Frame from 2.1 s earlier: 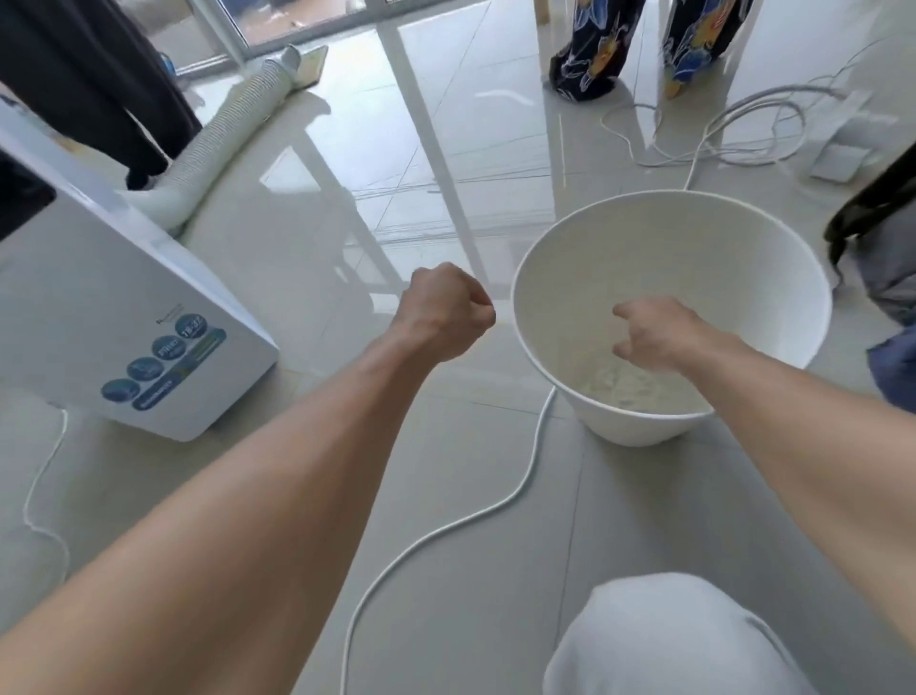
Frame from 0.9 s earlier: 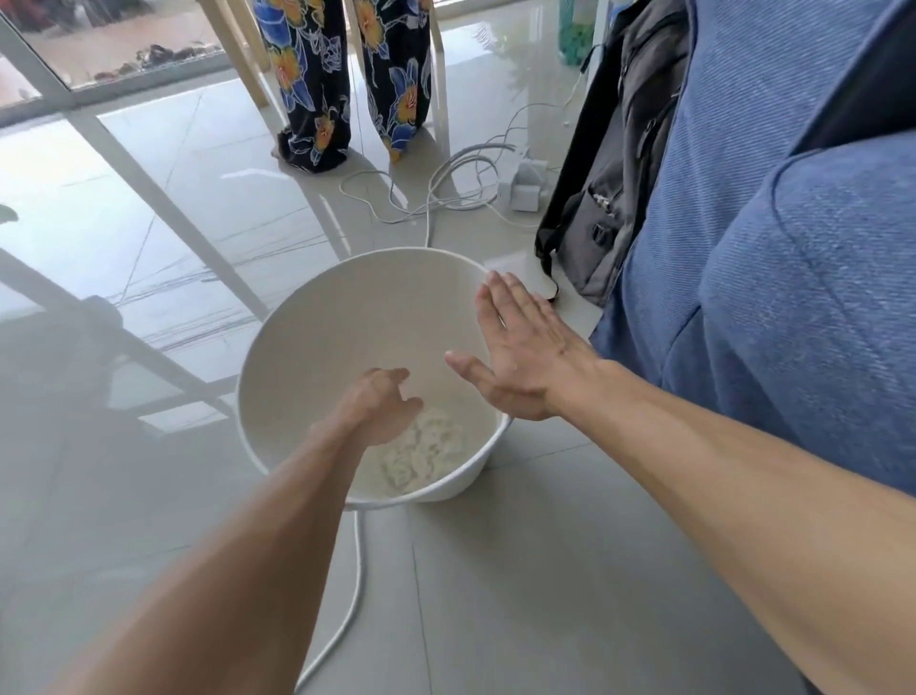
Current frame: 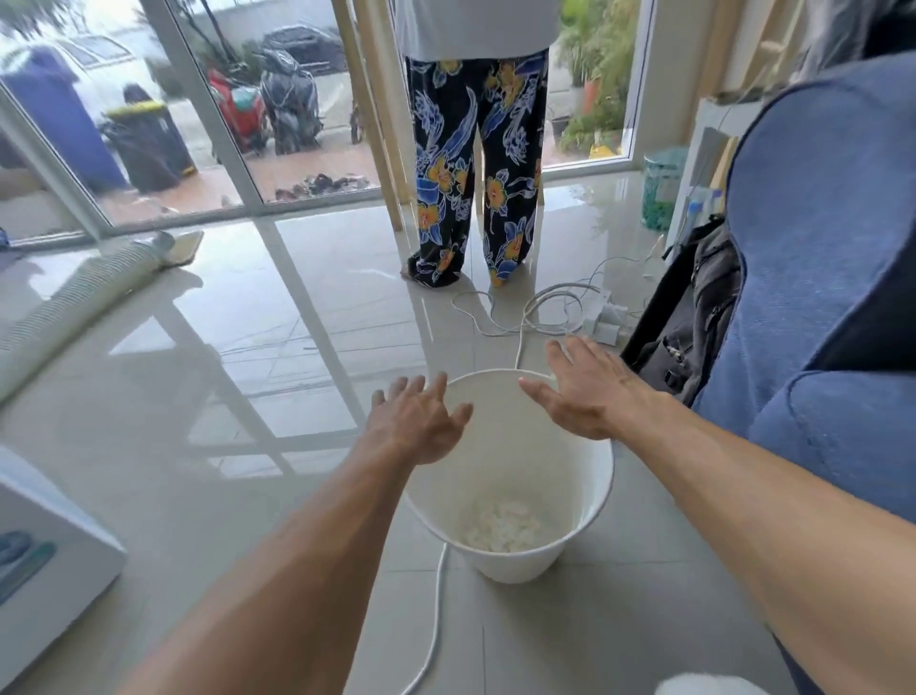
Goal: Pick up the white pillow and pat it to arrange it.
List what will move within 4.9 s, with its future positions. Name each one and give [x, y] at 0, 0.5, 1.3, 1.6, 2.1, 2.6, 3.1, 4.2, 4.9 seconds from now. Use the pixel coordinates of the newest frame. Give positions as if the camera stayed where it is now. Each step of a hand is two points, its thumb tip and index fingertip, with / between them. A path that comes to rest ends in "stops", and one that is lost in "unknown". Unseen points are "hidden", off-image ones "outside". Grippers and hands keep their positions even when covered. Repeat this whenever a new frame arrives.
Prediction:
left hand: [470, 399]/[441, 369] outside unknown
right hand: [522, 379]/[553, 335] outside unknown

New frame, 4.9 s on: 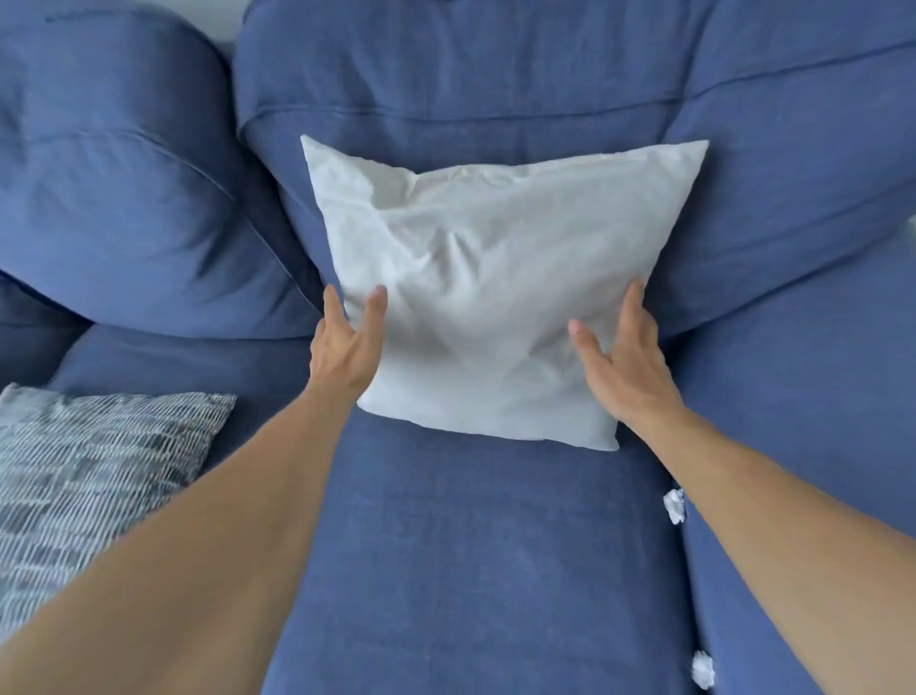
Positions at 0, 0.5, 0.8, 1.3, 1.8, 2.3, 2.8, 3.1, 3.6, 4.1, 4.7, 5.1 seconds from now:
white pillow: [494, 294] [492, 310] [503, 405] [477, 573] [482, 579] [486, 547] stops
left hand: [382, 289]/[336, 286] [416, 305]/[373, 288] [415, 348]/[377, 332] [396, 516]/[365, 513] [398, 489]/[353, 477] [457, 389]/[426, 363] [466, 383]/[440, 353] [482, 377]/[458, 344] [481, 386]/[463, 354] [486, 403]/[462, 359] [480, 420]/[474, 365] [478, 413]/[470, 358]
right hand: [575, 320]/[636, 276] [562, 331]/[605, 290] [581, 382]/[619, 346] [560, 544]/[588, 506] [582, 525]/[604, 503] [572, 406]/[599, 378] [510, 384]/[529, 359] [514, 375]/[531, 348] [502, 403]/[537, 352] [498, 414]/[531, 360] [495, 421]/[523, 377] [490, 412]/[518, 375]

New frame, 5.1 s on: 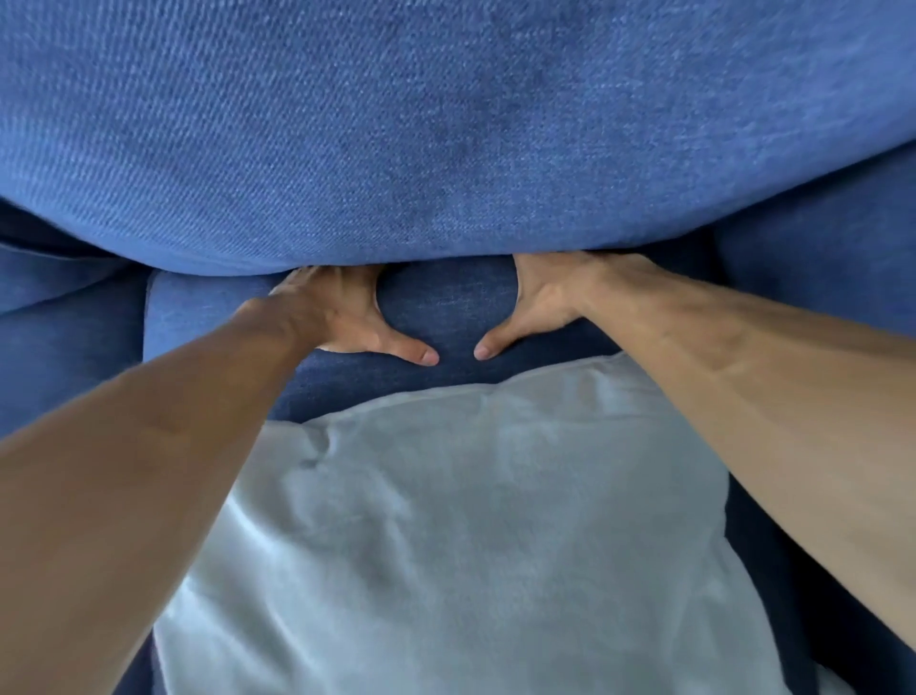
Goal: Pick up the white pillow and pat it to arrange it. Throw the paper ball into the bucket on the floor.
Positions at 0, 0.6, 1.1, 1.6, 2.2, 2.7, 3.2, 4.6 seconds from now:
crumpled paper ball: hidden [368, 312] [165, 270] hidden hidden hidden hidden hidden
left hand: [441, 362]/[403, 246] [357, 314]/[361, 298] unknown
right hand: [464, 362]/[497, 261] [600, 330]/[572, 306] unknown

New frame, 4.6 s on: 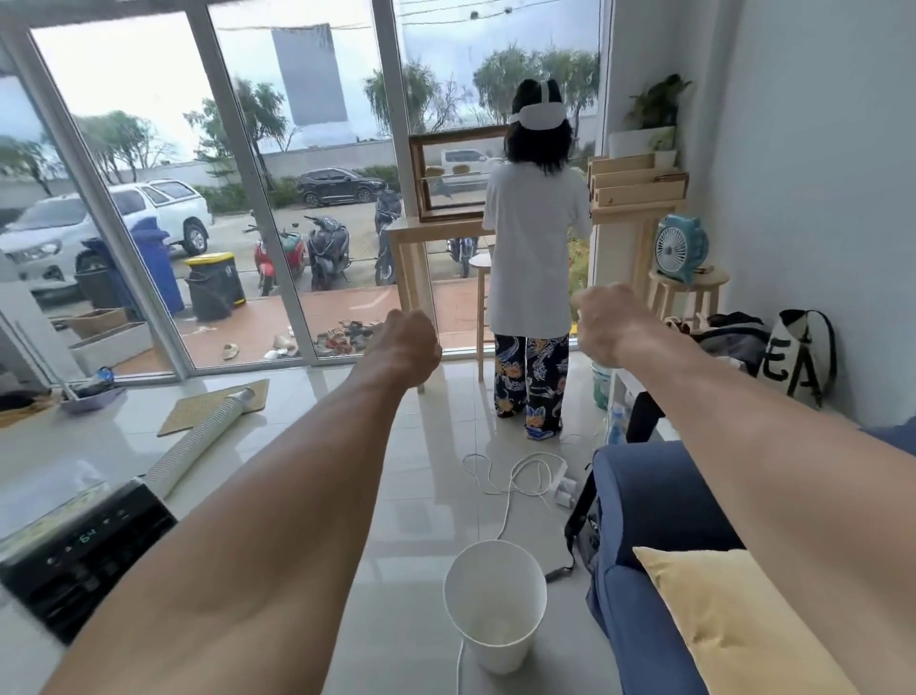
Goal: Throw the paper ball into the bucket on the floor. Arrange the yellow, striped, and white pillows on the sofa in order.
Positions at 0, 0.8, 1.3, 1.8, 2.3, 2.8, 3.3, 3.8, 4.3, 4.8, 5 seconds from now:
left hand: [433, 342]/[429, 347] [468, 452]/[466, 456] [463, 517]/[460, 516] [436, 581]/[436, 589] [428, 612]/[427, 622] [460, 568]/[464, 568] [491, 594]/[488, 591] [483, 580]/[478, 572] [457, 521]/[444, 506] [448, 358]/[432, 345] [460, 297]/[441, 281]
right hand: [604, 321]/[586, 326] [565, 438]/[560, 439] [553, 508]/[548, 497] [505, 585]/[500, 574] [496, 592]/[494, 576] [518, 589]/[525, 564] [523, 593]/[531, 566] [522, 593]/[530, 568] [509, 539]/[518, 513] [512, 364]/[523, 336] [531, 296]/[544, 268]

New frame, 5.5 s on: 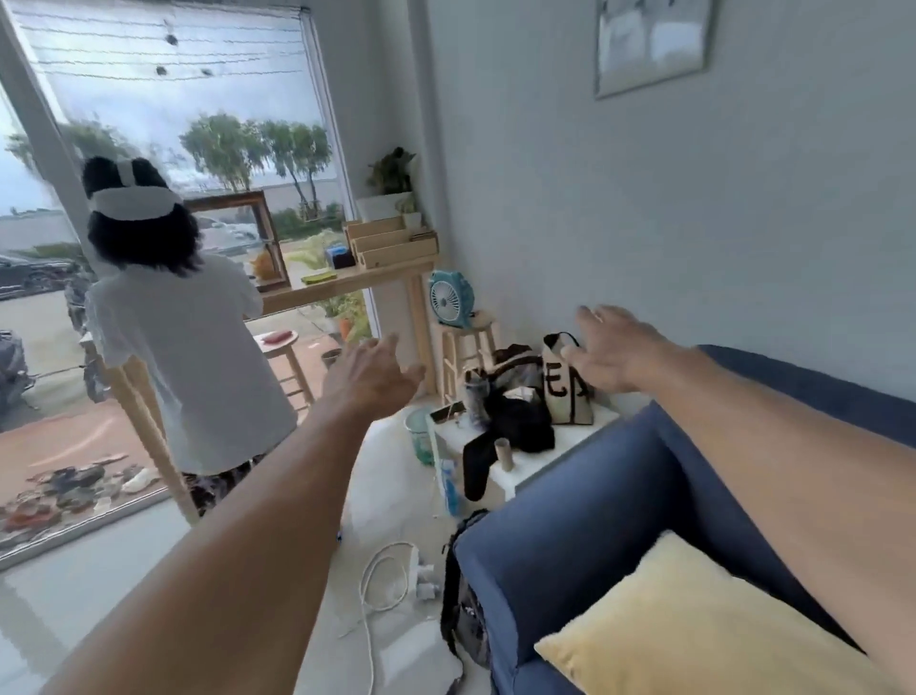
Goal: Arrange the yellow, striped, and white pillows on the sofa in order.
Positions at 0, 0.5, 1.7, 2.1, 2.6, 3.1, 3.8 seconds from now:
left hand: [427, 360]/[399, 333] [864, 376]/[815, 334] unknown
right hand: [566, 342]/[582, 305] outside unknown

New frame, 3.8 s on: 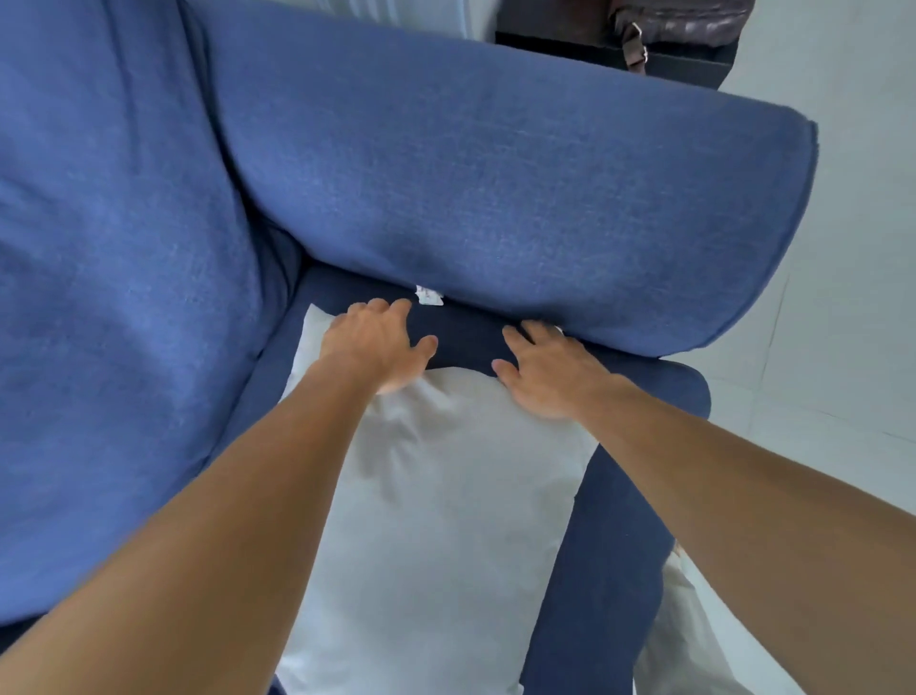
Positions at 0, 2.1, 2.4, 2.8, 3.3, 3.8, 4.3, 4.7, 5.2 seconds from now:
left hand: [431, 329]/[402, 290] [481, 368]/[466, 297] [447, 345]/[441, 325] [417, 326]/[431, 322] [303, 218]/[343, 218] unknown
right hand: [494, 355]/[506, 319] [495, 403]/[512, 343] [515, 384]/[526, 360] [545, 354]/[530, 353] [648, 101]/[602, 101] unknown

